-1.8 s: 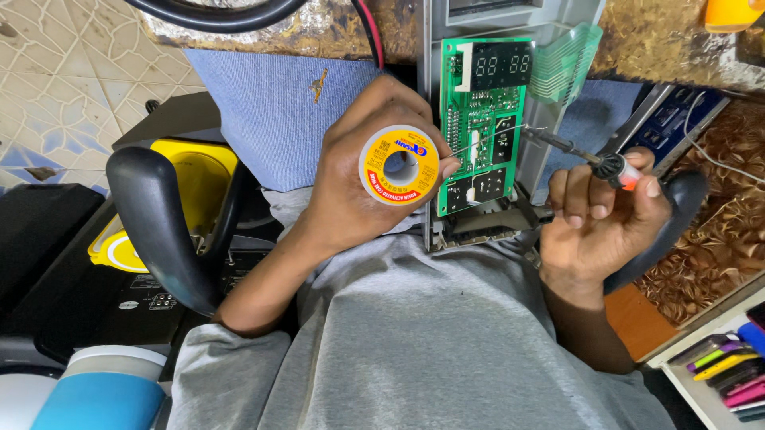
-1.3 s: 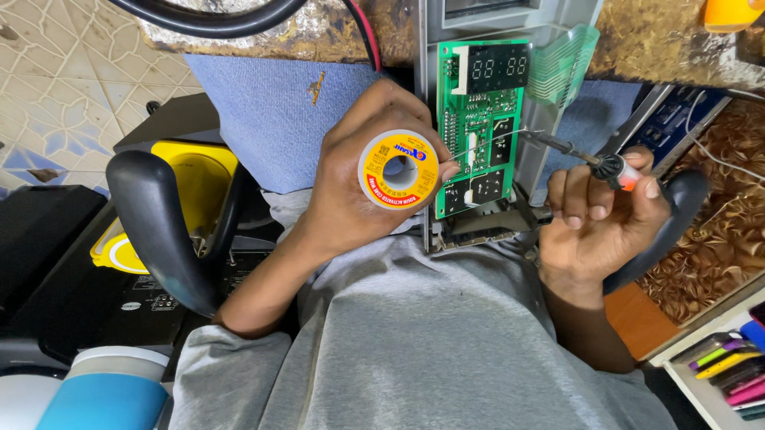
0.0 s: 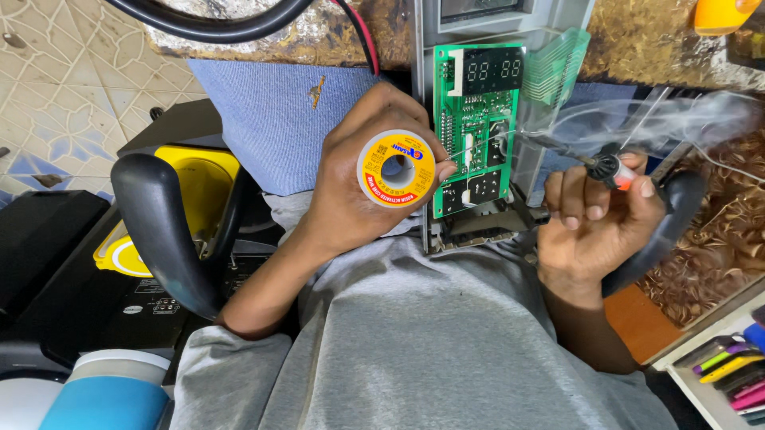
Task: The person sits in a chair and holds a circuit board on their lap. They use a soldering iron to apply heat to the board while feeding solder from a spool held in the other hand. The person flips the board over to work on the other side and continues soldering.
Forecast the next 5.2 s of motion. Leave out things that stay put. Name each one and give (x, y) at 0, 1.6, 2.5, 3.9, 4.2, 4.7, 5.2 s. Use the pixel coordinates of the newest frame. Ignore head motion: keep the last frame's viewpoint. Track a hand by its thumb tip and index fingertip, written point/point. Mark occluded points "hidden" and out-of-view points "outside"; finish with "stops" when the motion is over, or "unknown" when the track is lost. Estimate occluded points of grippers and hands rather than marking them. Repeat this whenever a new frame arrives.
yellow solder wire spool: (396, 170) hidden outside stops
soldering iron with clear handle: (607, 168) (739, 219) outside (696, 179) (685, 181) (680, 182) outside
green circuit board with display: (476, 128) (476, 128) (476, 157) (498, 163) (497, 163) (499, 163) (494, 156)
gray plastic control panel housing: (490, 115) (472, 102) (499, 115) (473, 107) (465, 107) (457, 106) (453, 95)
left hand: (458, 164)/(440, 158) outside (676, 151)/(657, 128) (713, 129)/(672, 117) (702, 129)/(666, 120) (707, 131)/(665, 120) (675, 159)/(687, 122)
right hand: (640, 182)/(625, 173) (760, 251)/outside outside (744, 198)/(724, 182) (729, 199)/(716, 185) (723, 200)/(713, 186) outside

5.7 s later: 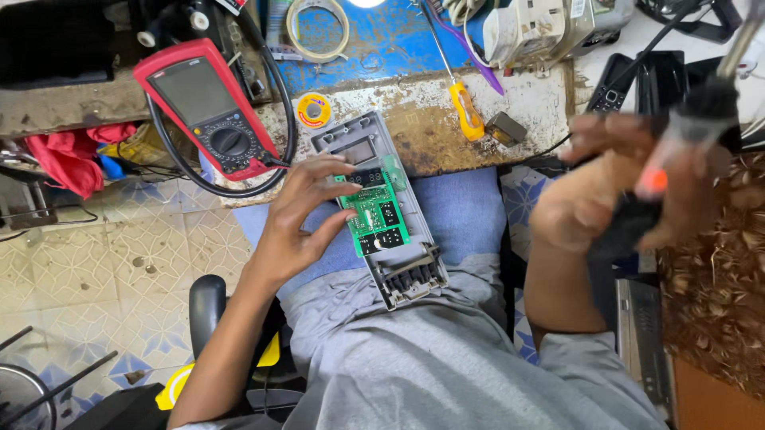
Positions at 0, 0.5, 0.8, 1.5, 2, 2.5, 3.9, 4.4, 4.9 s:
soldering iron with clear handle: (705, 110) (611, 143) (492, 200) (483, 197) (475, 178) (454, 140) (454, 131) (445, 129) (442, 135)
green circuit board with display: (372, 208) (366, 209) (366, 209) (377, 207) (365, 192) (370, 201) (373, 181) (370, 172) (375, 170)
left hand: (355, 213)/(358, 191) (307, 225)/(313, 220) (318, 193)/(320, 187) (390, 168)/(376, 172) (360, 206)/(352, 157) (380, 258)/(354, 172) (403, 218)/(355, 151) (388, 199)/(369, 165) (416, 188)/(391, 186)
right hand: (591, 199)/(648, 159) (577, 205)/(591, 192) (468, 254)/(469, 228) (458, 240)/(457, 227) (449, 217)/(446, 205) (421, 184)/(425, 167) (415, 177)/(425, 156) (402, 177)/(413, 152) (399, 181)/(408, 157)

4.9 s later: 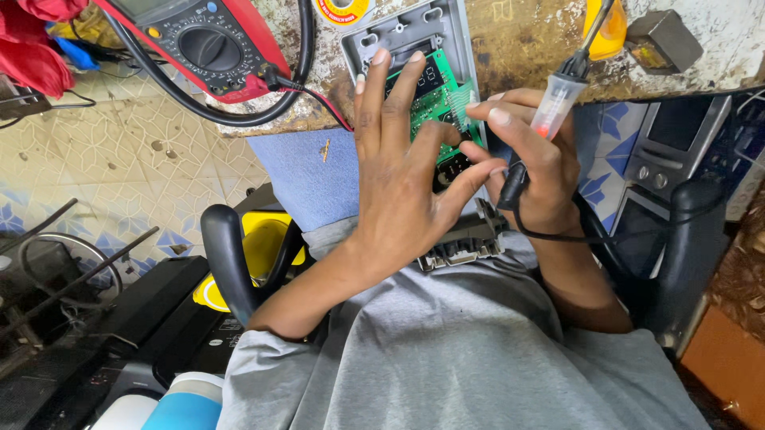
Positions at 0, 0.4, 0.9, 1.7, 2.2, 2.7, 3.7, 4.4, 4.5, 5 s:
soldering iron with clear handle: (568, 79) (556, 85) (573, 91) (598, 86) (551, 56) (549, 51) (516, 54) (504, 59) (505, 58) (499, 66)
green circuit board with display: (433, 115) (429, 118) (429, 119) (430, 122) (426, 123) (425, 123) (413, 126) (418, 127) (418, 127) (416, 133)
left hand: (496, 162)/(454, 145) (461, 147)/(447, 151) (445, 145)/(440, 138) (463, 141)/(458, 137) (449, 147)/(446, 140) (443, 148)/(441, 142) (412, 177)/(393, 147) (439, 189)/(385, 113) (444, 194)/(387, 115) (438, 169)/(417, 151)
right hand: (469, 141)/(498, 118) (467, 150)/(486, 126) (471, 144)/(498, 129) (485, 140)/(517, 129) (457, 128)/(480, 102) (456, 128)/(480, 97) (434, 137)/(453, 106) (427, 139)/(443, 113) (429, 138)/(443, 112) (430, 142)/(437, 115)

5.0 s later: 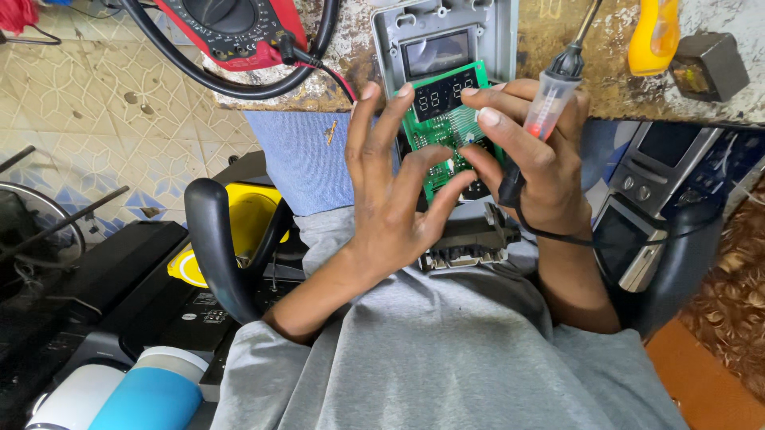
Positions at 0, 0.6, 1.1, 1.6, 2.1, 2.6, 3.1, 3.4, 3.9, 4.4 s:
soldering iron with clear handle: (562, 74) (560, 79) (553, 75) (544, 78) (559, 68) (600, 52) (597, 55) (608, 53) (626, 54) (628, 51)
green circuit board with display: (452, 134) (456, 136) (452, 137) (445, 143) (453, 128) (462, 129) (468, 136) (470, 144) (472, 124) (472, 122)
left hand: (469, 175)/(447, 153) (447, 159)/(449, 154) (431, 179)/(425, 169) (450, 238)/(402, 146) (466, 216)/(420, 130) (464, 219)/(420, 113) (458, 131)/(436, 70) (455, 113)/(443, 89) (466, 122)/(452, 86) (474, 112)/(453, 84)
right hand: (465, 145)/(484, 120) (467, 146)/(487, 125) (461, 141)/(481, 121) (455, 145)/(471, 125) (463, 140)/(483, 116) (484, 136)/(521, 105) (516, 128)/(521, 109) (512, 131)/(530, 109) (508, 131)/(546, 108) (502, 131)/(546, 100)

